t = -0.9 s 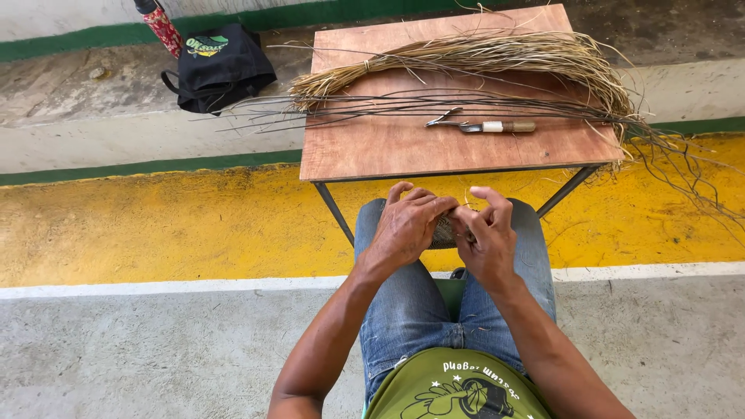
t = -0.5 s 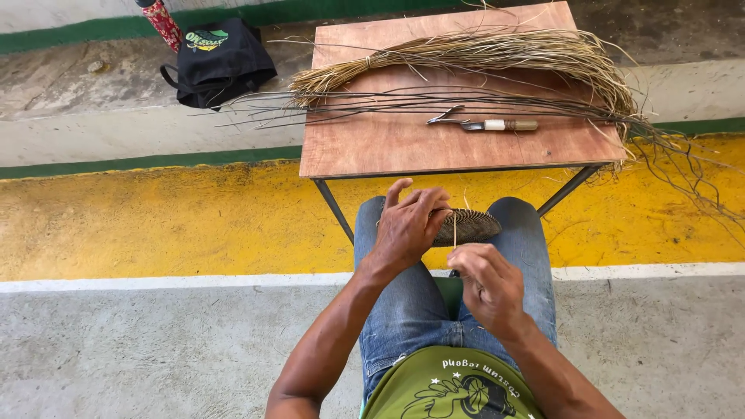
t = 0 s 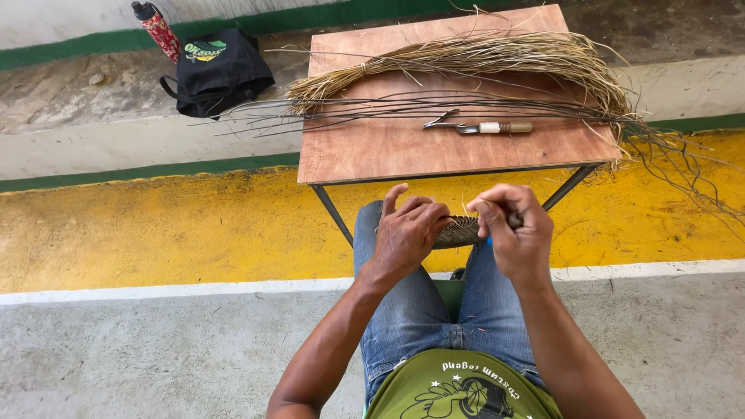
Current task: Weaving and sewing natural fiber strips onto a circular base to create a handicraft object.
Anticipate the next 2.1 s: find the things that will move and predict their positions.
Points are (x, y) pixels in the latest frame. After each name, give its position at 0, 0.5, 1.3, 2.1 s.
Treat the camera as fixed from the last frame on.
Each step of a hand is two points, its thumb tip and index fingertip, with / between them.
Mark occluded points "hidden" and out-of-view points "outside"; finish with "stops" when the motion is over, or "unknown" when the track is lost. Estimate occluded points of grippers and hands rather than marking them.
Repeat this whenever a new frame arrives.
thin pale fiber strip: (463, 209) (465, 210) (449, 213) (447, 215)
small dark-handled awl: (514, 220) (501, 216) (490, 222) (484, 228)
left hand: (452, 222)/(445, 215) (442, 224)/(459, 213) (439, 224)/(444, 207) (437, 220)/(430, 214)
right hand: (482, 204)/(487, 199) (469, 201)/(469, 192) (458, 217)/(455, 207) (450, 225)/(453, 202)

